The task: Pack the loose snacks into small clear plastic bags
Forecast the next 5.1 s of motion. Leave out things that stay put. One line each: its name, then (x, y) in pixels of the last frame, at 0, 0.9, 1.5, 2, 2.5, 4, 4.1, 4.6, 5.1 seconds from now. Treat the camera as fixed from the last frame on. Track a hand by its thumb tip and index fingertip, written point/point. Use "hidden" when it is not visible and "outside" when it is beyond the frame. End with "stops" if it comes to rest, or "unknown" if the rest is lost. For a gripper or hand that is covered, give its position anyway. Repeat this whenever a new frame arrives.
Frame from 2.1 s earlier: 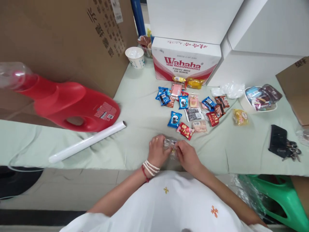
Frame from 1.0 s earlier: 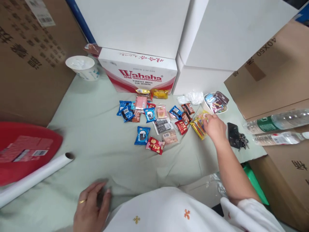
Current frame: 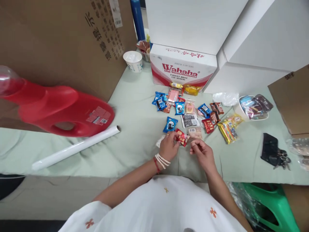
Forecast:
clear plastic wrap sheet: (173, 138) (173, 150) (173, 145) (171, 143) (176, 140) (167, 145) (170, 146) (175, 146) (174, 147)
left hand: (181, 140)/(180, 137) (173, 151)/(172, 155) (161, 142)/(161, 145) (168, 147)/(167, 152) (161, 141)/(163, 144) (152, 147)/(150, 148) (157, 150)/(153, 143) (169, 136)/(167, 143) (162, 138)/(161, 145)
right hand: (192, 143)/(191, 145) (177, 149)/(175, 150) (184, 147)/(183, 147) (173, 150)/(174, 148) (178, 146)/(178, 149) (177, 151)/(179, 155) (177, 154)/(179, 157) (187, 153)/(188, 157) (180, 145)/(180, 145)

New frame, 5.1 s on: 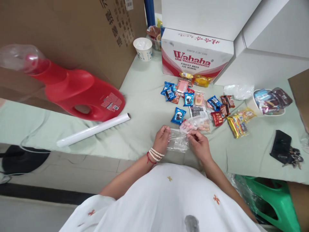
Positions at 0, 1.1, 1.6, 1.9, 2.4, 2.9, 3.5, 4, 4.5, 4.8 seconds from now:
clear plastic wrap sheet: (181, 137) (174, 139) (179, 143) (179, 143) (173, 147) (175, 148) (173, 146) stops
blue snack packet: (179, 116) (179, 116) (179, 116) (179, 116) (179, 116) (179, 116) (179, 116) (193, 98) (188, 99) (182, 134)
blue snack packet: (189, 99) (189, 99) (189, 99) (189, 99) (189, 99) (189, 99) (189, 99) (189, 99) (188, 103) (183, 136)
left hand: (170, 127)/(168, 134) (170, 134)/(165, 126) (170, 129)/(170, 134) (175, 140)/(170, 141) (151, 129)/(150, 142) (157, 130)/(157, 137) (158, 143)/(162, 138) (160, 150)/(159, 134) (161, 151)/(156, 131) (158, 154)/(155, 132)
right hand: (187, 135)/(187, 136) (181, 137)/(182, 141) (184, 143)/(184, 137) (178, 137)/(179, 141) (199, 141)/(200, 145) (189, 134)/(189, 133) (198, 118)/(192, 113) (189, 103)/(193, 100) (183, 110)/(186, 100) (185, 140)/(182, 130)

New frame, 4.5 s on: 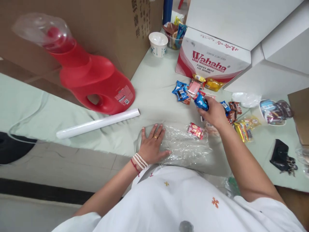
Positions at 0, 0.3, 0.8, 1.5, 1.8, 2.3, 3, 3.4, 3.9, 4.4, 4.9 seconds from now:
clear plastic wrap sheet: (186, 146) (186, 146) (186, 146) (181, 145) (181, 138) (180, 137) (180, 146) (183, 142) (186, 144) (190, 140) (209, 137)
blue snack packet: (201, 101) (191, 135) (177, 143) (177, 142) (177, 142) (177, 142) (175, 144) (180, 140) (182, 141) (189, 139) (208, 136)
blue snack packet: (201, 104) (191, 137) (178, 145) (182, 144) (182, 144) (182, 144) (179, 145) (182, 140) (184, 143) (189, 140) hidden
left hand: (170, 151)/(166, 130) (166, 154)/(164, 131) (165, 153)/(163, 133) (160, 151)/(161, 153) (162, 134)/(159, 138) (165, 132)/(158, 118) (163, 144)/(161, 143) (179, 143)/(183, 143) (182, 143)/(178, 134) (188, 155)/(196, 146) (171, 142)/(174, 139)
right hand: (196, 111)/(199, 101) (195, 141)/(192, 130) (183, 149)/(179, 138) (202, 164)/(197, 164) (200, 141)/(200, 144) (182, 127)/(180, 126) (185, 153)/(173, 149) (186, 152)/(178, 150) (194, 150)/(195, 147) (194, 147)/(190, 142) unknown

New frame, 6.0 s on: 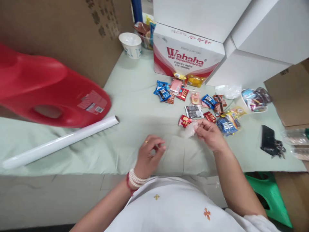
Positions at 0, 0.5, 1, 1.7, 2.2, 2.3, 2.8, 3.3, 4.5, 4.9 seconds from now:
clear plastic wrap sheet: (190, 130) (174, 138) (164, 142) (163, 143) (165, 135) (168, 131) (168, 138) (171, 137) (176, 136) (170, 137)
white paper bowl of snacks: (254, 101) (254, 101) (254, 101) (265, 99) (268, 89) stops
left hand: (164, 144)/(165, 143) (177, 142)/(173, 145) (163, 141)/(159, 147) (161, 142)/(154, 144) (166, 134)/(159, 138) (171, 131)/(164, 136) (166, 137)/(163, 145) (161, 140)/(158, 146) (178, 146)/(170, 148) (160, 134)/(158, 139)
right hand: (196, 126)/(196, 127) (177, 148)/(178, 144) (243, 120)/(241, 120) (258, 107)/(266, 106) (258, 88)/(255, 93) (234, 97)/(233, 101) (178, 133)/(179, 136) (180, 138)/(181, 139) (178, 141)/(177, 140) (181, 139)/(180, 139)

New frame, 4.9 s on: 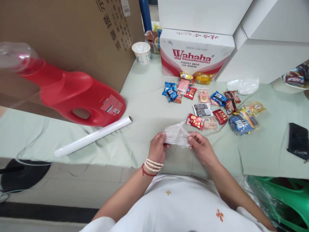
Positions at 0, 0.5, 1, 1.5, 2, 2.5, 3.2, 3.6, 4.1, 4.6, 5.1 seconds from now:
clear plastic wrap sheet: (177, 135) (181, 135) (177, 135) (188, 129) (189, 132) (193, 134) (192, 131) (192, 134) (190, 133) (192, 134) (194, 142)
left hand: (167, 132)/(166, 137) (184, 145)/(179, 136) (156, 128)/(153, 125) (187, 162)/(198, 163) (198, 156)/(192, 155) (198, 150)/(195, 153) (199, 153)/(195, 155) (197, 153)/(193, 156) (193, 151)/(190, 154) (193, 154)/(194, 158) (191, 159)/(188, 161)
right hand: (188, 137)/(188, 137) (188, 129)/(189, 134) (197, 134)/(197, 137) (195, 137)/(194, 138) (195, 136)/(195, 137) (202, 151)/(203, 146) (198, 153)/(197, 154) (200, 151)/(199, 151) (195, 155)/(196, 151) (196, 149)/(195, 151) (197, 147)/(202, 125)

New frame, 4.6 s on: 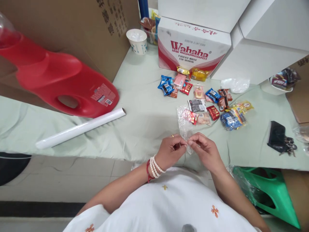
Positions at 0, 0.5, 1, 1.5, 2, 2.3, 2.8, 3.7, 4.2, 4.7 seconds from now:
clear plastic wrap sheet: (186, 128) (188, 134) (190, 139) (193, 138) (192, 138) (188, 139) (181, 122) (185, 127) (181, 126) (174, 135)
left hand: (186, 146)/(187, 150) (184, 150)/(182, 152) (173, 128)/(168, 130) (182, 131)/(181, 136) (184, 135)/(183, 138) (185, 136)/(183, 140) (160, 122)/(158, 123) (177, 118)/(174, 123) (163, 122)/(161, 129) (160, 126)/(156, 130)
right hand: (190, 141)/(189, 144) (190, 140)/(196, 119) (202, 135)/(204, 137) (202, 134)/(204, 138) (208, 132)/(209, 125) (188, 132)/(186, 135) (208, 128)/(208, 130) (199, 152)/(194, 152) (221, 117)/(210, 121) (192, 137)/(191, 140)

